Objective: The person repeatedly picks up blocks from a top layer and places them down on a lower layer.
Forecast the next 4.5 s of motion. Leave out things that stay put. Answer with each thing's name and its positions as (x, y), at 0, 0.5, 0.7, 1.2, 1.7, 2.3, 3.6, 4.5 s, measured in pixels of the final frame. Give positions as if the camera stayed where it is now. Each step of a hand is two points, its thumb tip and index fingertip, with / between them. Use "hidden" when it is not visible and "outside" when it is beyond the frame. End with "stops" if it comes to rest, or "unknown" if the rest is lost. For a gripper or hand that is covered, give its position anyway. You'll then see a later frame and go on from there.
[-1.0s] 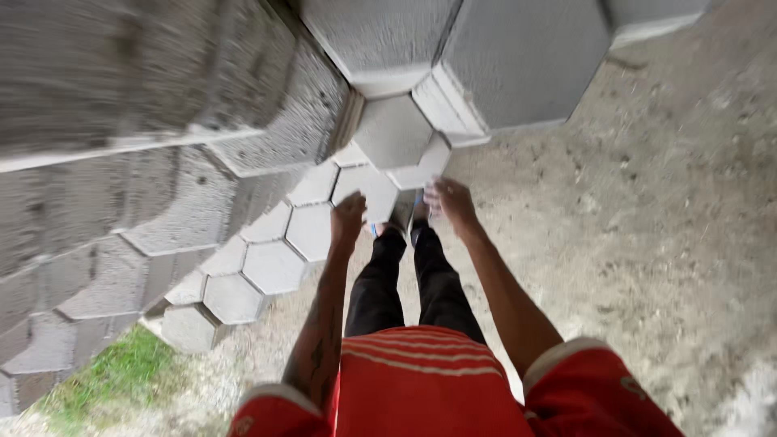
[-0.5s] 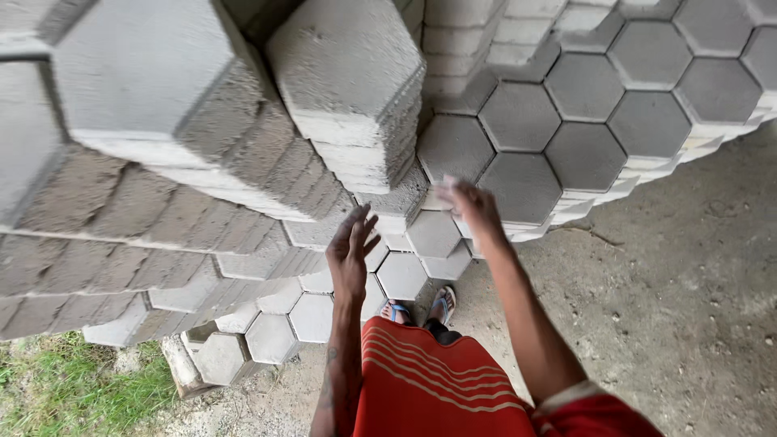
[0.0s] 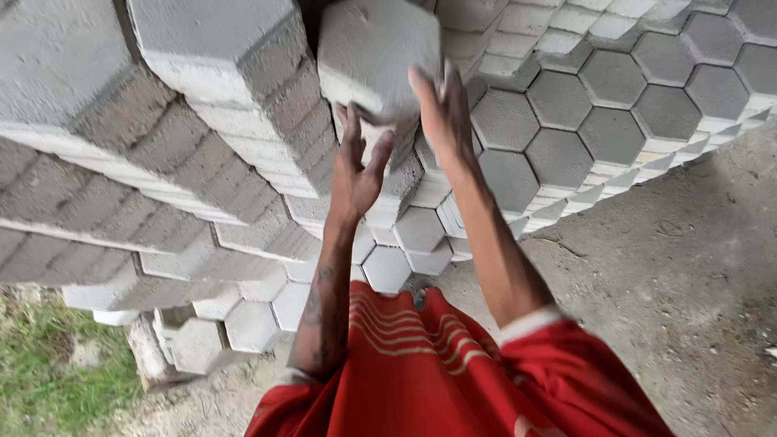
gray hexagonal paving block: (379, 56) (392, 67) (387, 69) (381, 70) (389, 68) (415, 127) (426, 238) (420, 232)
left hand: (387, 135)/(349, 101) (376, 93)/(335, 91) (371, 75)/(323, 85) (378, 76)/(331, 83) (387, 79)/(348, 73) (397, 155)/(360, 128) (413, 234)/(415, 236) (399, 241)/(399, 246)
right hand: (417, 69)/(443, 53) (478, 62)/(483, 59) (455, 42)/(453, 58) (442, 33)/(452, 32) (460, 34)/(453, 42) (478, 125)/(488, 86) (446, 233)/(454, 230) (444, 232)/(443, 240)

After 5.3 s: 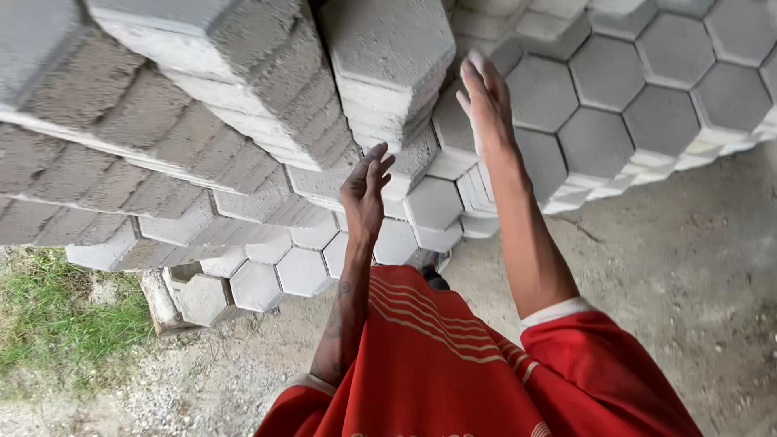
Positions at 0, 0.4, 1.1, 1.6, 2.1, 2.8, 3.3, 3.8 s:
gray hexagonal paving block: (386, 32) (403, 74) (410, 83) (422, 172) (439, 243) (438, 212) (442, 199) (444, 196)
left hand: (377, 169)/(383, 152) (386, 131)/(355, 117) (383, 130)/(359, 118) (375, 196)/(360, 168) (421, 239)/(407, 232) (413, 221)/(410, 221) (416, 209)/(421, 212) (424, 209)/(416, 210)
right hand: (462, 73)/(481, 59) (444, 131)/(460, 111) (443, 57)/(464, 29) (467, 178)/(476, 147) (460, 244)/(468, 246) (459, 224)/(458, 231) (459, 221)/(456, 220) (461, 224)/(462, 217)

